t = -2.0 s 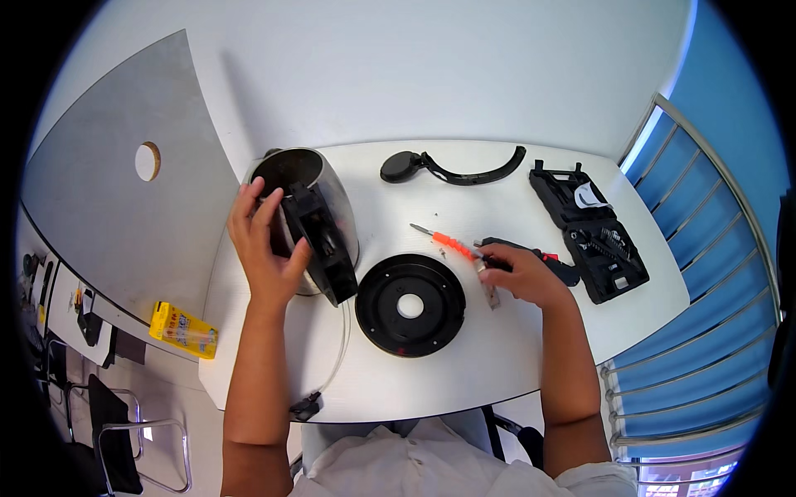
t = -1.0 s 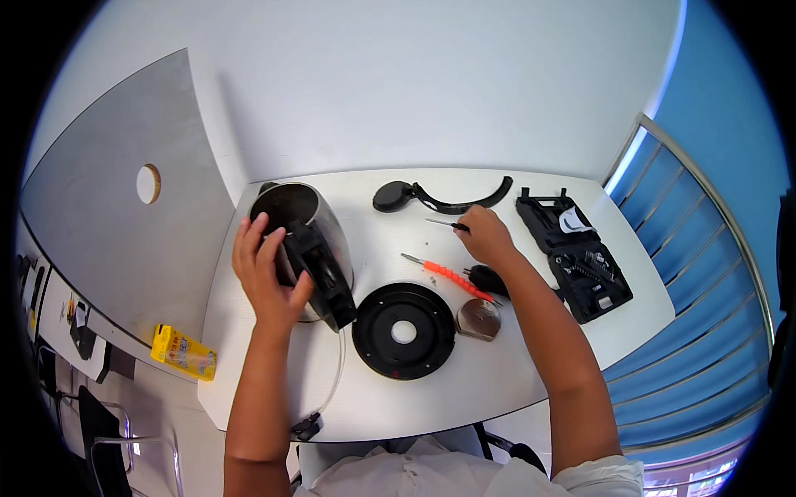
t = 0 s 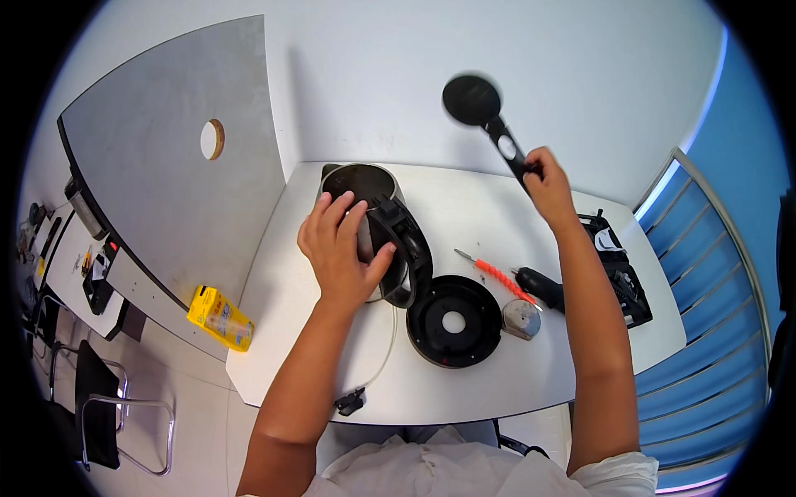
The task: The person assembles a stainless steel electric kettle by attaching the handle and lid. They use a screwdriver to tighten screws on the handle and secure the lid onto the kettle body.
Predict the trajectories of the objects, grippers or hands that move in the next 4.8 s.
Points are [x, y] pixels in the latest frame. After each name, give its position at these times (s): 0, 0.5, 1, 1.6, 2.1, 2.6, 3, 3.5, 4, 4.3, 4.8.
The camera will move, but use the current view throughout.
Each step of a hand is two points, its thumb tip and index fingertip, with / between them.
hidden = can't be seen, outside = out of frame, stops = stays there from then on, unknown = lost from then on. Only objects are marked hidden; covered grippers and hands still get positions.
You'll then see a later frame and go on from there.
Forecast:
stainless steel kettle body: [371, 231] [371, 235] [349, 230] [350, 222] [352, 228] [352, 231] [357, 232] [362, 233] [359, 235] [366, 235] [379, 237]
black handle cover with hinged lid: [507, 147] [523, 181] [443, 193] [438, 218] [475, 200] [551, 201] [573, 220] [596, 223] [561, 182] [505, 200] [477, 207]
small black-handled screwdriver: [537, 222] [565, 215] [484, 228] [473, 242] [518, 230] [591, 252] [598, 260] [634, 218] [595, 217] [561, 247] [541, 250]
left hand: [385, 243]/[361, 202] [377, 233]/[357, 196] [333, 213]/[301, 180] [341, 202]/[327, 159] [332, 193]/[316, 159] [318, 185]/[308, 158] [328, 186]/[316, 158] [342, 188]/[325, 159] [345, 189]/[326, 160] [353, 189]/[333, 161] [372, 196]/[347, 162]
right hand: [523, 176]/[529, 167] [521, 218]/[525, 177] [436, 237]/[451, 187] [433, 250]/[445, 201] [471, 240]/[475, 182] [546, 272]/[546, 175] [560, 292]/[548, 208] [613, 251]/[599, 169] [572, 232]/[554, 163] [504, 250]/[511, 178] [481, 255]/[490, 191]

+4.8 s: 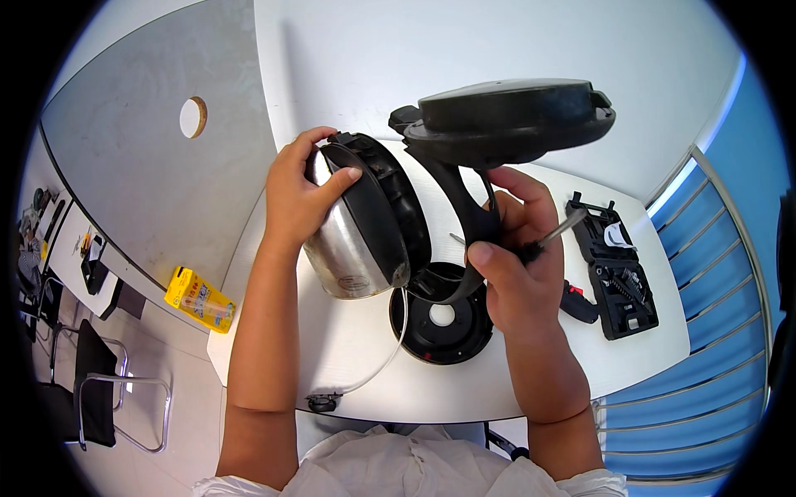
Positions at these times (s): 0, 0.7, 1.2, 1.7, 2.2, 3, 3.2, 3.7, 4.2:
stainless steel kettle body: [362, 217] [364, 221] [373, 237] [369, 244] [376, 246] [377, 244] [373, 245] [370, 240] [366, 243]
black handle cover with hinged lid: [463, 186] [446, 192] [429, 187] [431, 187] [440, 185] [447, 165] [443, 153] [430, 158] [437, 178]
small black-handled screwdriver: [541, 244] [517, 239] [472, 233] [458, 235] [478, 231] [493, 159] [486, 133] [460, 148] [496, 172]
left hand: [355, 172]/[330, 135] [360, 174]/[335, 137] [390, 202]/[371, 152] [397, 208]/[376, 152] [406, 209]/[366, 133] [406, 226]/[355, 136] [399, 221]/[342, 142] [382, 214]/[346, 188] [376, 228]/[334, 208]
right hand: [466, 245]/[482, 169] [449, 239]/[461, 172] [422, 242]/[440, 177] [440, 235]/[445, 178] [459, 227]/[459, 171] [455, 185]/[449, 156] [449, 162]/[444, 141] [439, 177]/[425, 145] [455, 197]/[437, 172]

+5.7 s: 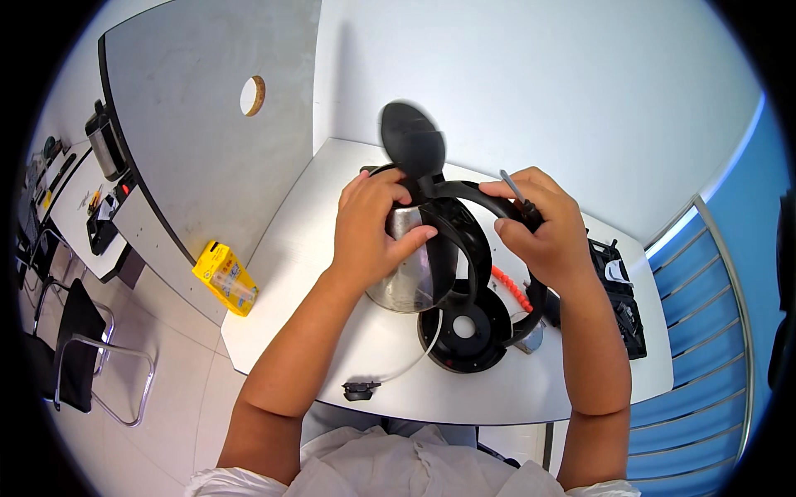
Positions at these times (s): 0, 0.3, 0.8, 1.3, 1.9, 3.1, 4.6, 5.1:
stainless steel kettle body: [417, 251] [415, 250] [417, 252] [417, 253] [424, 252] [414, 242] [424, 233] [410, 247]
black handle cover with hinged lid: [488, 201] [478, 209] [466, 217] [464, 217] [462, 218] [461, 210] [402, 245] [425, 211]
small black-handled screwdriver: [525, 205] [508, 230] [500, 276] [499, 284] [487, 292] [462, 275] [408, 327] [440, 281]
left hand: [431, 231]/[406, 193] [431, 232]/[399, 190] [431, 233]/[392, 187] [431, 229]/[386, 179] [439, 223]/[382, 142] [416, 217]/[405, 159] [398, 251]/[415, 208] [391, 240]/[389, 178]
right hand: [508, 227]/[488, 190] [500, 246]/[485, 202] [495, 274]/[484, 228] [487, 272]/[484, 233] [471, 284]/[481, 240] [461, 276]/[464, 226] [415, 303]/[409, 277] [442, 278]/[437, 238]

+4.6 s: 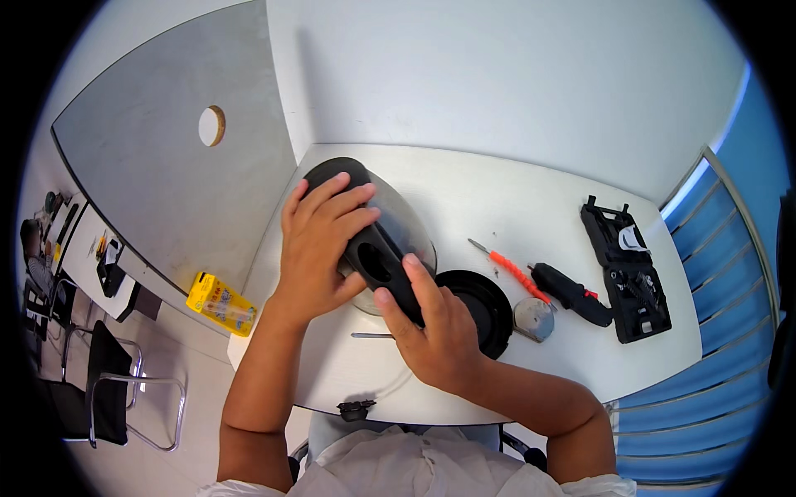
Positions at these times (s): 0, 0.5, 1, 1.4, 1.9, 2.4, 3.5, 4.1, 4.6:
stainless steel kettle body: [386, 236] [373, 253] [361, 250] [361, 250] [358, 250] [360, 250] [346, 254] stops
black handle cover with hinged lid: [371, 251] [393, 221] [392, 212] [388, 222] [392, 215] [370, 211] [411, 198] [534, 243] [539, 243]
small black-handled screwdriver: [388, 335] [415, 284] [447, 260] [455, 225] [464, 199] [453, 202] [485, 210] [547, 227] [553, 233]
black switch on white wires: [354, 409] [354, 409] [389, 426] [420, 430] [415, 435] [415, 435] [415, 435] [418, 428] [411, 292]
left hand: [370, 257]/[376, 210] [363, 246]/[339, 185] [356, 405]/[391, 408] [404, 446]/[443, 429] [327, 232]/[318, 199] [347, 225]/[339, 199] [375, 213]/[376, 127] [404, 437]/[428, 422] [422, 307]/[436, 280]
right hand: [398, 308]/[378, 285] [421, 279]/[401, 240] [432, 264]/[420, 215] [441, 255]/[413, 205] [442, 227]/[413, 192] [433, 229]/[407, 193] [449, 236]/[455, 195] [539, 240]/[534, 220] [539, 244]/[535, 223]

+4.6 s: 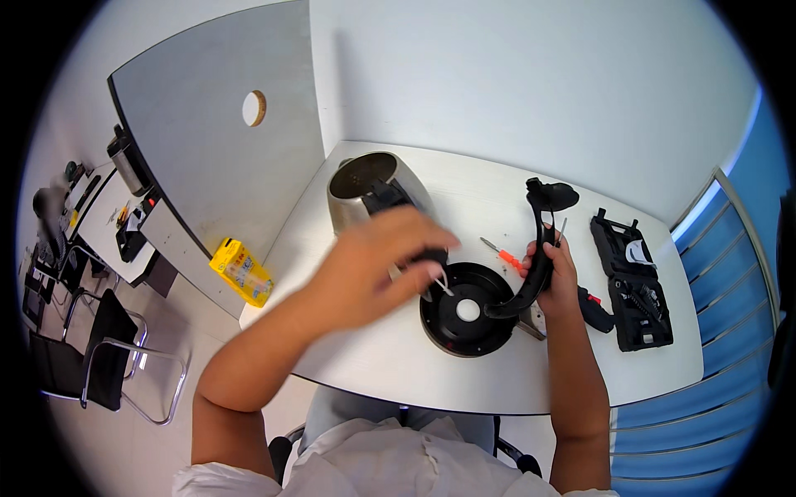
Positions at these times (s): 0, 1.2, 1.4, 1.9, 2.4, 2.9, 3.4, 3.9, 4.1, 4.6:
stainless steel kettle body: [379, 205] [407, 223] [407, 225] [391, 224] [388, 221] [388, 220] [382, 221] [385, 220] [386, 218] [401, 226]
black handle cover with hinged lid: [545, 242] [529, 258] [532, 257] [537, 244] stops
small black-handled screwdriver: [560, 236] [538, 252] [555, 236] [461, 194] [491, 200] [457, 231] [444, 232] [448, 222] [462, 213] [473, 202]
black switch on white wires: [423, 257] [405, 193] [407, 197] [411, 187] [440, 196] [420, 213] [413, 212] [414, 207] stops
left hand: [431, 277]/[446, 253] [412, 209]/[410, 174] [419, 211]/[416, 178] [385, 186]/[401, 150] [414, 231]/[408, 180] [409, 242]/[402, 189] [415, 244]/[403, 188] [423, 233]/[408, 182] [430, 223]/[410, 184] [420, 208]/[410, 190]
right hand: [546, 245]/[543, 226] [531, 258]/[536, 248] [531, 247]/[541, 231] [431, 206]/[437, 188] [454, 211]/[452, 201] [434, 237]/[439, 213] [434, 237]/[432, 206] [435, 230]/[433, 202] [438, 229]/[437, 205] [454, 225]/[443, 202]

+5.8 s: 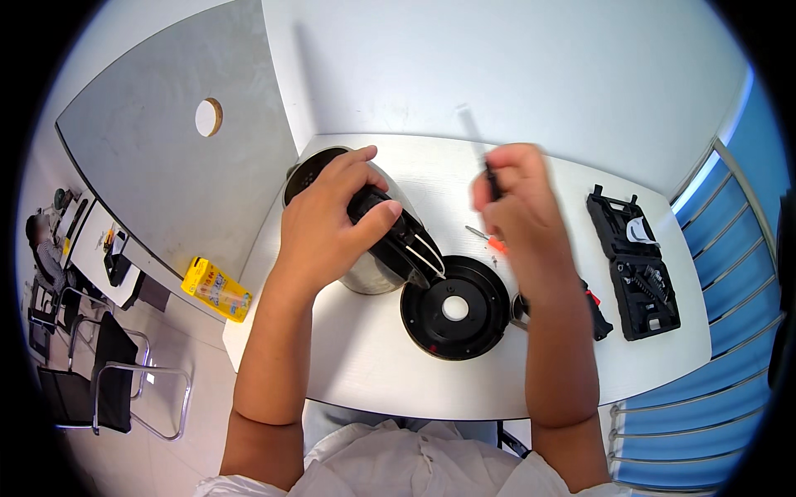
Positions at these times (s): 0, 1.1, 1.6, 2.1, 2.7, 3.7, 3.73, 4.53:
small black-handled screwdriver: [489, 174] [469, 222] [455, 220] [457, 218] [452, 220] [436, 220] [435, 216] [436, 211]
black switch on white wires: [371, 205] [391, 190] stops
left hand: [392, 209]/[377, 190] [398, 189]/[397, 160] [401, 187]/[387, 180] [396, 179]/[387, 186] [396, 178]/[387, 185] [397, 182]/[389, 184] stops
right hand: [485, 199]/[484, 165] [507, 238]/[499, 228] [505, 231]/[487, 225] [508, 233]/[490, 223] [504, 230]/[484, 222] [497, 230]/[465, 224] [495, 227]/[459, 219] [418, 216]/[438, 183]

